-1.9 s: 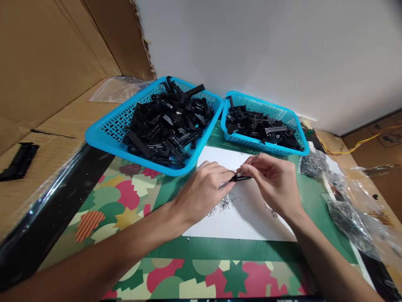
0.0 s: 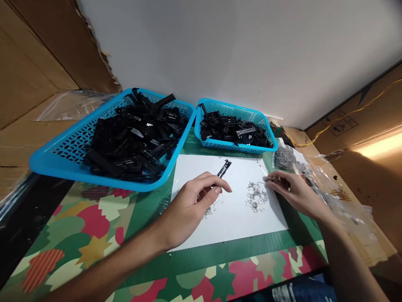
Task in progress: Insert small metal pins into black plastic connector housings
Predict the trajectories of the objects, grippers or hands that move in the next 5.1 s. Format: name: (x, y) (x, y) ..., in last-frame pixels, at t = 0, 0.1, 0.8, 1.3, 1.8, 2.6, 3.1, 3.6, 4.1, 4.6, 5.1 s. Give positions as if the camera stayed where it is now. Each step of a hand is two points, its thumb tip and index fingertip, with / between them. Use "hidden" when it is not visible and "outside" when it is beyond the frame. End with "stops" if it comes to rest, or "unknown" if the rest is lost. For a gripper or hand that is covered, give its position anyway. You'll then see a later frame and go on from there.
black plastic connector housing: (222, 171) (223, 171) (225, 176) (227, 176) (223, 172) (225, 174) (223, 173) (223, 177) (221, 191) stops
thin metal rod tool: hidden hidden hidden hidden hidden hidden (255, 223) (246, 210) (239, 200) (235, 192) (234, 181)
left hand: (222, 186)/(232, 194) (222, 188)/(231, 195) (224, 194)/(233, 200) (226, 198)/(235, 202) (231, 195)/(233, 197) (228, 200)/(233, 204) (226, 196)/(231, 203) (220, 196)/(232, 197) (224, 202)/(226, 194) (223, 201)/(227, 194) (219, 202)/(226, 196)
right hand: (267, 182)/(265, 183) (266, 183)/(265, 184) (264, 185)/(265, 188) (264, 183)/(268, 187) (232, 191)/(233, 197) (234, 200)/(233, 200) (236, 202)/(231, 200) (241, 186)/(240, 188) (226, 179)/(232, 187) (226, 183)/(229, 190) (236, 172)/(229, 173)

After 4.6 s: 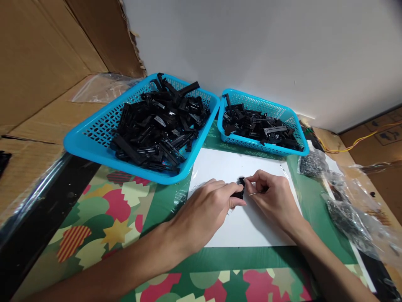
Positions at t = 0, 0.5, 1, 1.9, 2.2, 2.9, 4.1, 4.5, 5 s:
black plastic connector housing: (239, 189) (239, 189) (239, 189) (241, 185) (288, 124) hidden hidden hidden hidden
black plastic connector housing: hidden hidden hidden hidden hidden hidden (246, 183) (253, 170) (258, 180)
thin metal rod tool: (254, 193) (256, 181) (258, 168) (260, 189) hidden hidden hidden hidden hidden
left hand: (241, 201)/(246, 193) (236, 201)/(244, 196) (233, 201)/(244, 195) (237, 185)/(244, 178) (201, 152)/(216, 153) (184, 122)/(185, 127) (251, 192)/(251, 186) (246, 193)/(258, 196) (260, 200)/(262, 203)
right hand: (246, 181)/(247, 189) (260, 172)/(250, 172) (251, 167)/(251, 174) (260, 183)/(252, 186) (294, 127)/(288, 133) (303, 182)/(293, 181) (296, 196)/(297, 202) (293, 199)/(297, 205) (273, 205)/(274, 207)

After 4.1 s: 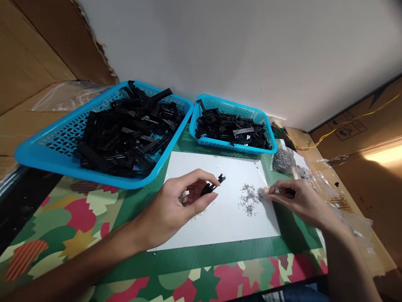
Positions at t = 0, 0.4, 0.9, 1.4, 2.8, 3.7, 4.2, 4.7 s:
black plastic connector housing: (212, 186) (219, 174) (221, 182) (214, 180) (211, 187) stops
thin metal rod tool: hidden hidden hidden (246, 218) hidden hidden (233, 177) (228, 171)
left hand: (215, 194)/(218, 189) (213, 196)/(223, 197) (221, 201)/(226, 204) (217, 203)/(208, 201) (212, 195)/(213, 199) (211, 198)/(214, 198) (211, 199)/(213, 204) (208, 199)/(213, 202)
right hand: (266, 194)/(269, 200) (265, 197)/(269, 203) (234, 205)/(236, 207) (219, 208)/(206, 202) (222, 181)/(224, 191) (220, 182)/(224, 193) (228, 177)/(219, 176) (221, 170)/(221, 175)

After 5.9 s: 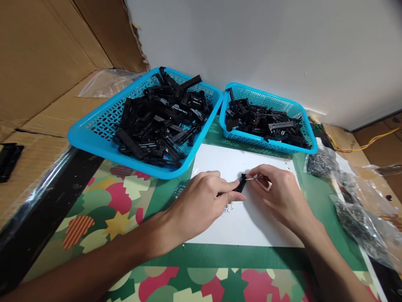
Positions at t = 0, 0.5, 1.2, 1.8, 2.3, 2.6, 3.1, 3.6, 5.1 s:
black plastic connector housing: (240, 184) (241, 183) (240, 184) (241, 183) (241, 183) (241, 183) (241, 183) (239, 181) (226, 182)
thin metal rod tool: (252, 178) (251, 180) (253, 191) (248, 171) (260, 164) (257, 169) (256, 169) (261, 169) (269, 217)
left hand: (240, 195)/(241, 195) (238, 193)/(241, 196) (241, 197)/(242, 198) (240, 194)/(242, 194) (241, 194)/(243, 192) (239, 193)/(242, 194) (238, 193)/(240, 196) (242, 188)/(243, 187) (256, 195)/(233, 196)
right hand: (253, 179)/(247, 181) (253, 181)/(250, 187) (257, 178)/(252, 178) (257, 181)/(260, 189) (257, 170)/(257, 167) (250, 171)/(253, 174) (252, 170)/(253, 172) (259, 171)/(259, 174) (254, 195)/(241, 196)

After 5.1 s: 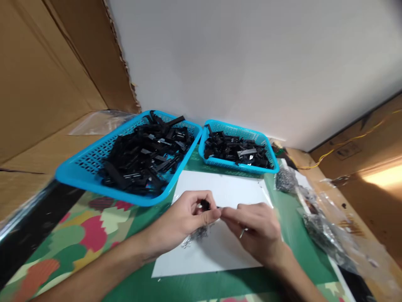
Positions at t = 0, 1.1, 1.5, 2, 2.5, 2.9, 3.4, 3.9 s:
black plastic connector housing: (205, 205) (225, 191) (226, 196) (227, 199) (231, 210) (226, 202) (223, 206) (221, 206)
thin metal rod tool: (242, 233) (251, 236) (255, 237) (252, 235) (255, 227) (246, 215) (237, 202) (229, 191)
left hand: (228, 213)/(213, 218) (222, 205)/(229, 210) (223, 213)/(221, 188) (221, 217)/(221, 196) (224, 209)/(220, 214) (220, 212)/(220, 207) (218, 211)/(219, 210) (219, 212)/(218, 212)
right hand: (229, 215)/(218, 217) (235, 213)/(231, 213) (235, 215)/(226, 216) (232, 219)/(224, 222) (234, 219)/(227, 220) (230, 209)/(225, 210) (230, 192)/(223, 194) (222, 193)/(223, 200)

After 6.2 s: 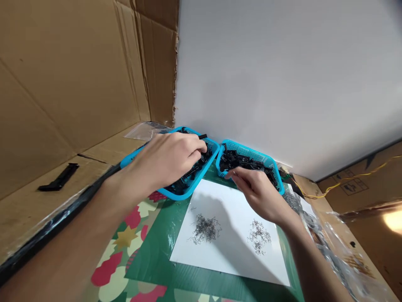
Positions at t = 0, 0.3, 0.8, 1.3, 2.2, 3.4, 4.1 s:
black plastic connector housing: hidden hidden hidden hidden hidden (231, 163) (238, 197)
thin metal rod tool: (227, 174) (225, 193) (224, 221) (224, 224) hidden hidden hidden
left hand: (194, 152)/(198, 156) (197, 162)/(202, 160) (203, 163)/(201, 163) (202, 163)/(201, 166) (192, 167)/(193, 168) (228, 162)/(223, 161) (241, 200)/(241, 199)
right hand: (232, 177)/(226, 185) (234, 222)/(233, 225) (226, 228)/(221, 231) (227, 230)/(226, 236) (235, 218)/(232, 219) (249, 207)/(247, 211) (255, 202)/(254, 209)

